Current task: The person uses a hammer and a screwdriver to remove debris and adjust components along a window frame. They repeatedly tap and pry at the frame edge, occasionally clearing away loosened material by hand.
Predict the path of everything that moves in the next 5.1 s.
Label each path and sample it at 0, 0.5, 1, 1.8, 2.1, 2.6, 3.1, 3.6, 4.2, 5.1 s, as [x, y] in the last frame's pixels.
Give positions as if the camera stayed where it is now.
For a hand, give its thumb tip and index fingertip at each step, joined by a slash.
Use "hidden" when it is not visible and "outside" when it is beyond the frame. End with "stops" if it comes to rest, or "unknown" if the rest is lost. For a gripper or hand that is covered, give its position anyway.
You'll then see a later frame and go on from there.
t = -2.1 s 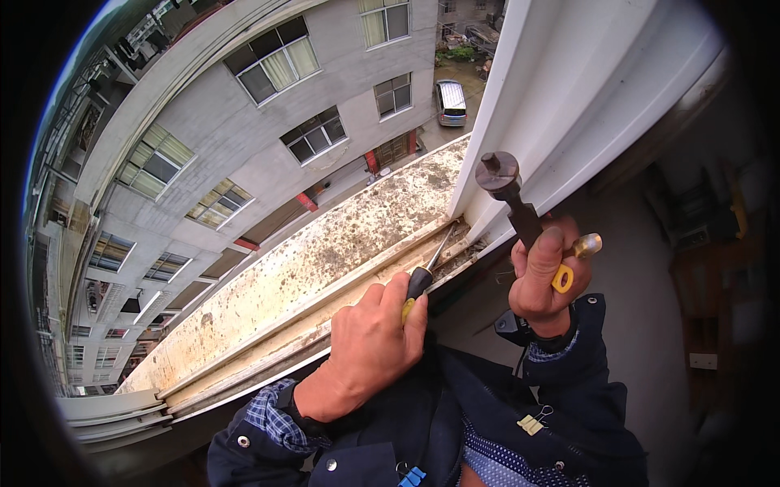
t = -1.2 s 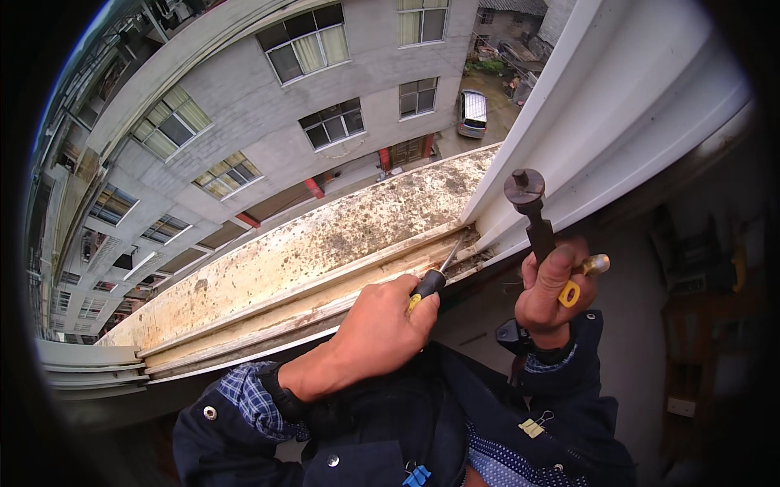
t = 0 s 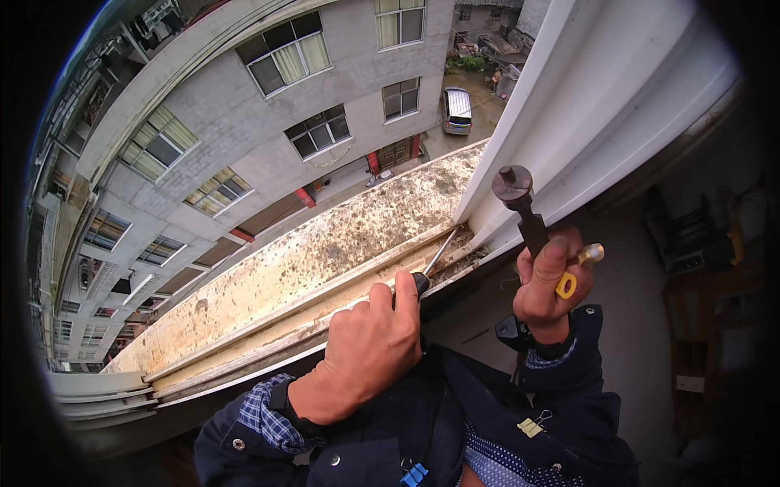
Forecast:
black and yellow screwdriver: [419, 282] [430, 274] [436, 241] [478, 276] [471, 278] [474, 293] [490, 292] [473, 286] [490, 293] [484, 290]
flat metal chisel with round hammer-like head: [533, 229] [527, 235] [525, 229] [574, 280] [576, 282] [577, 289] [596, 286] [591, 291] [589, 285] [581, 289]
small yellow-handled tool with ring and pale tip: [572, 276] [569, 278] [566, 275] [592, 316] [592, 319] [594, 325] [610, 325] [606, 327] [604, 329] [596, 327]
left hand: [411, 311]/[401, 275] [412, 307]/[408, 266] [405, 274]/[418, 236] [513, 308]/[512, 293] [524, 339]/[507, 339] [522, 358]/[504, 356] [548, 344]/[529, 347] [527, 346]/[513, 343] [523, 351]/[516, 348] [496, 365]/[504, 351]
right hand: [548, 240]/[532, 255] [544, 240]/[527, 251] [542, 239]/[526, 249] [591, 287]/[562, 289] [594, 291]/[563, 294] [595, 297]/[563, 309] [613, 297]/[581, 307] [610, 293]/[579, 307] [607, 301]/[576, 302] [593, 299]/[567, 311]

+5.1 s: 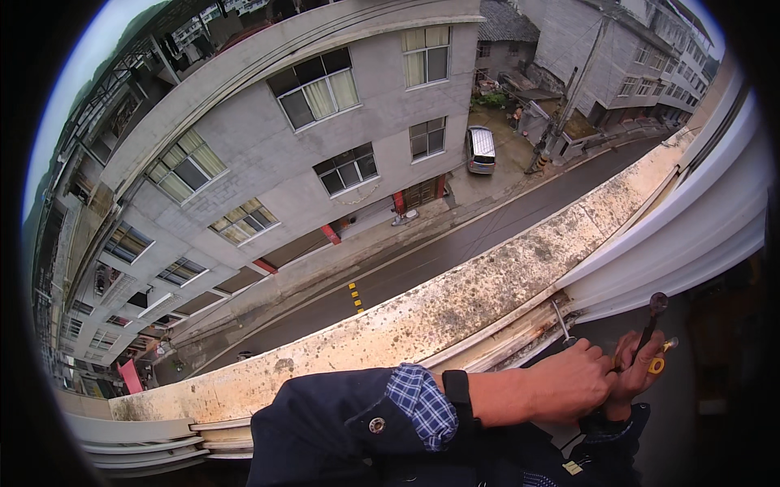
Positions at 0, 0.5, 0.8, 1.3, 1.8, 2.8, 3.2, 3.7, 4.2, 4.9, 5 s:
black and yellow screwdriver: [570, 342] [611, 353] [609, 348] [613, 321] [617, 317] [583, 336] [554, 363] [564, 354] [583, 349] [586, 335] [585, 328]
flat metal chisel with round hammer-like head: [646, 335] [697, 345] [696, 333] hidden hidden [607, 402] [588, 397] [608, 390] [622, 418] [634, 425] [635, 423]
small yellow-handled tool with ring and pale tip: [657, 363] [692, 378] [696, 372] hidden hidden [627, 425] [611, 425] [628, 421] [639, 435] [646, 443] [646, 443]
left hand: [580, 403]/[587, 391] [644, 406]/[680, 340] [616, 405]/[622, 392] [635, 374]/[632, 360] [642, 369]/[637, 357] [585, 373]/[593, 356] [537, 374]/[551, 366] [550, 372]/[568, 355] [576, 354]/[590, 334] [600, 355]/[593, 351] [600, 356]/[593, 352]
right hand: [656, 342]/[634, 353] [684, 351]/[670, 350] [692, 351]/[682, 346] [684, 372]/[679, 378] [670, 377]/[663, 389] [624, 401]/[604, 410] [610, 400]/[586, 407] [628, 397]/[604, 402] [644, 417]/[615, 422] [653, 423]/[626, 429] [653, 424]/[626, 429]

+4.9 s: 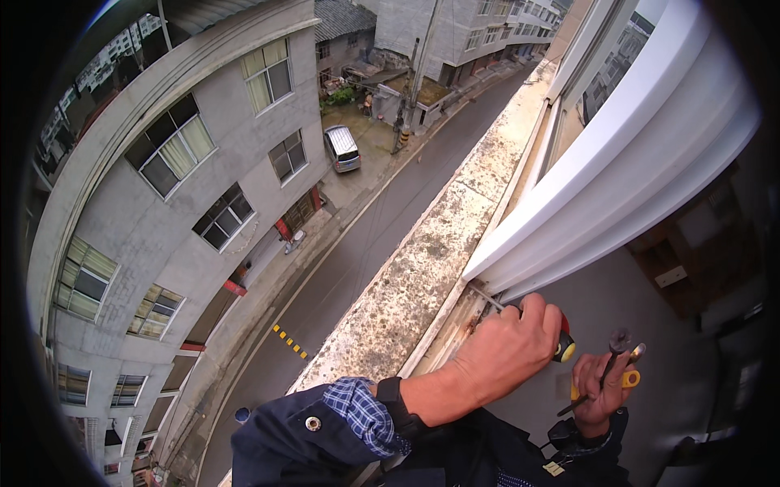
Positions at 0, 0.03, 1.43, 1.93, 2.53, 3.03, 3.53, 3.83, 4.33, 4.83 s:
black and yellow screwdriver: [517, 314] [512, 307] [520, 315] [521, 337] [475, 326] [483, 356] [495, 356] [451, 322] [490, 364] [488, 361]
flat metal chisel with round hammer-like head: [608, 366] [608, 364] [587, 383] [600, 365] [583, 366] [580, 359] [582, 351] [572, 348] [570, 349] [505, 333]
small yellow-handled tool with ring and pale tip: [630, 376] [630, 375] [604, 398] [612, 385] [604, 381] [603, 376] [603, 369] [595, 364] [596, 365] [545, 341]
left hand: [540, 326]/[531, 326] [540, 326]/[532, 327] [538, 328]/[530, 326] [531, 362]/[532, 351] [498, 330]/[499, 306] [489, 356]/[501, 329] [499, 373]/[510, 348] [477, 322]/[478, 305] [495, 360]/[510, 336] [487, 396]/[506, 370]
right hand: [627, 358]/[602, 372] [628, 358]/[602, 372] [596, 375]/[577, 387] [610, 366]/[587, 381] [600, 364]/[578, 378] [598, 359]/[574, 372] [598, 351]/[577, 367] [589, 347]/[568, 363] [587, 349]/[561, 361] [530, 334]/[509, 355]

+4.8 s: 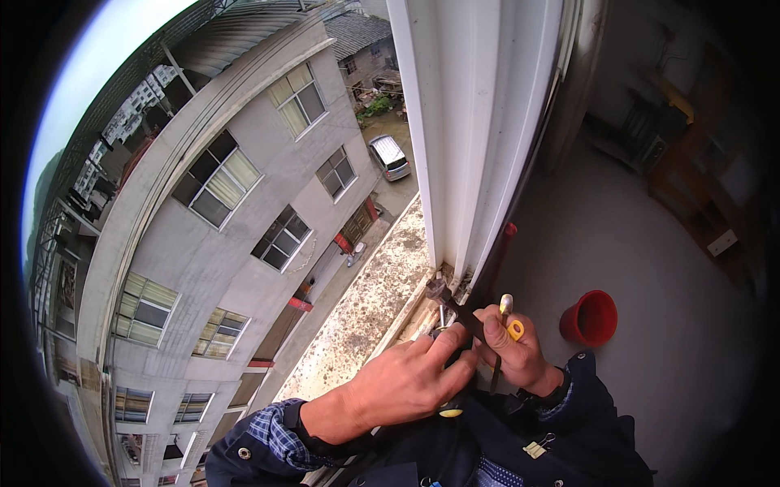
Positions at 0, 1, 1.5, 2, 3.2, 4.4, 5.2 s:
black and yellow screwdriver: [447, 345] [478, 382] [484, 379] [483, 373] [506, 376] [493, 383] [500, 382]
flat metal chisel with round hammer-like head: [466, 317] [437, 367] [431, 369] [426, 367] [436, 299] [373, 306] [418, 317]
small yellow-handled tool with ring and pale tip: [513, 326] [484, 346] [491, 344] [492, 340] [526, 347] [509, 353] [518, 351]
left hand: [448, 380]/[466, 355] [406, 382]/[418, 354] [399, 384]/[405, 362] [403, 391]/[395, 376] [428, 332]/[417, 332] [369, 328]/[354, 335] [414, 342]/[399, 346]
right hand: [492, 318]/[476, 340] [456, 353]/[463, 377] [468, 344]/[468, 373] [461, 344]/[469, 363] [491, 351]/[490, 365] [473, 359]/[475, 371] [483, 357]/[483, 370]

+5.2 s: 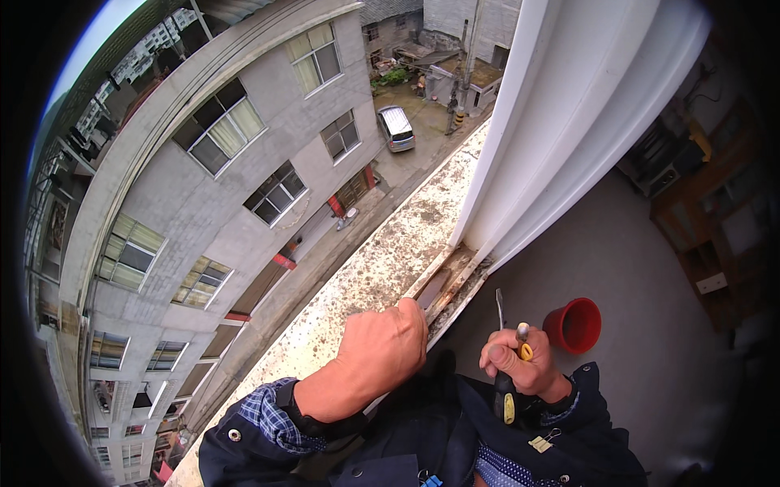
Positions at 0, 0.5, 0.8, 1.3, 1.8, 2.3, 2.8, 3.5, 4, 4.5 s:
black and yellow screwdriver: [503, 377] [515, 375] [519, 376] [511, 373] [508, 372] [498, 379] stops
flat metal chisel with round hammer-like head: [427, 296] [445, 280] [448, 278] [443, 278] [440, 276] [355, 264] [433, 290] [442, 269] [435, 285] [444, 269]
small yellow-handled tool with ring and pale tip: [525, 348] [537, 350] [542, 349] [530, 348] [524, 349] [517, 351] [519, 350] stops
left hand: [418, 323]/[402, 325] [445, 301]/[428, 308] [443, 301]/[424, 308] [441, 301]/[423, 307] [426, 296]/[412, 303] [350, 278]/[335, 294] [419, 315]/[404, 317] [429, 287]/[413, 294] [419, 305]/[405, 307] [433, 289]/[418, 291]
right hand: [490, 349]/[486, 363] [504, 349]/[497, 364] [509, 349]/[503, 363] [498, 347]/[491, 362] [494, 346]/[485, 361] [481, 350]/[476, 366] [486, 350]/[482, 365] stops

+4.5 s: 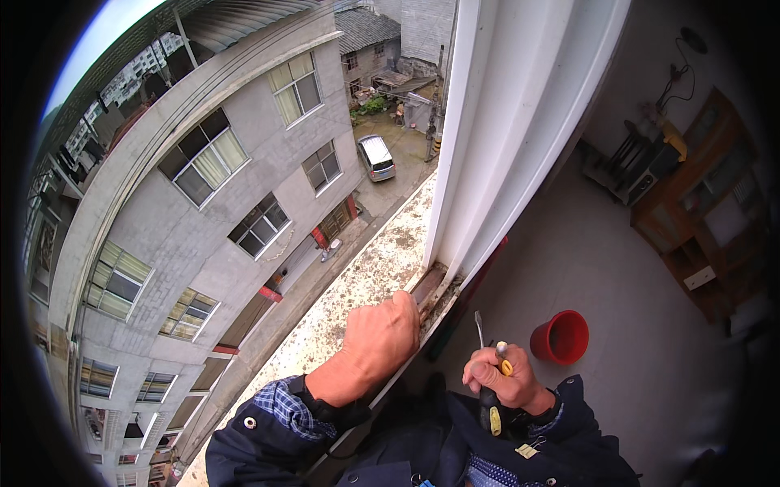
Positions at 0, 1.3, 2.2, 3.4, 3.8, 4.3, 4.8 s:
black and yellow screwdriver: [487, 392] [483, 390] [484, 386] [464, 392] [472, 373] [459, 395] [468, 397]
flat metal chisel with round hammer-like head: [422, 291] [417, 300] [430, 289] [367, 403] [378, 380] [436, 360] [475, 356]
small yellow-handled tool with ring and pale tip: [506, 364] [499, 364] [500, 359] [476, 363] [489, 336] [465, 356] [490, 362]
left hand: [412, 310]/[398, 313] [409, 317]/[393, 324] [417, 312]/[407, 313] [356, 418]/[336, 429] [371, 407]/[354, 412] [427, 391]/[413, 385] [460, 405]/[448, 387]
right hand: [472, 366]/[469, 381] [466, 366]/[464, 381] [468, 362]/[465, 378] [442, 371]/[444, 384] [457, 343]/[449, 364] [439, 367]/[409, 367] [462, 356]/[426, 375]

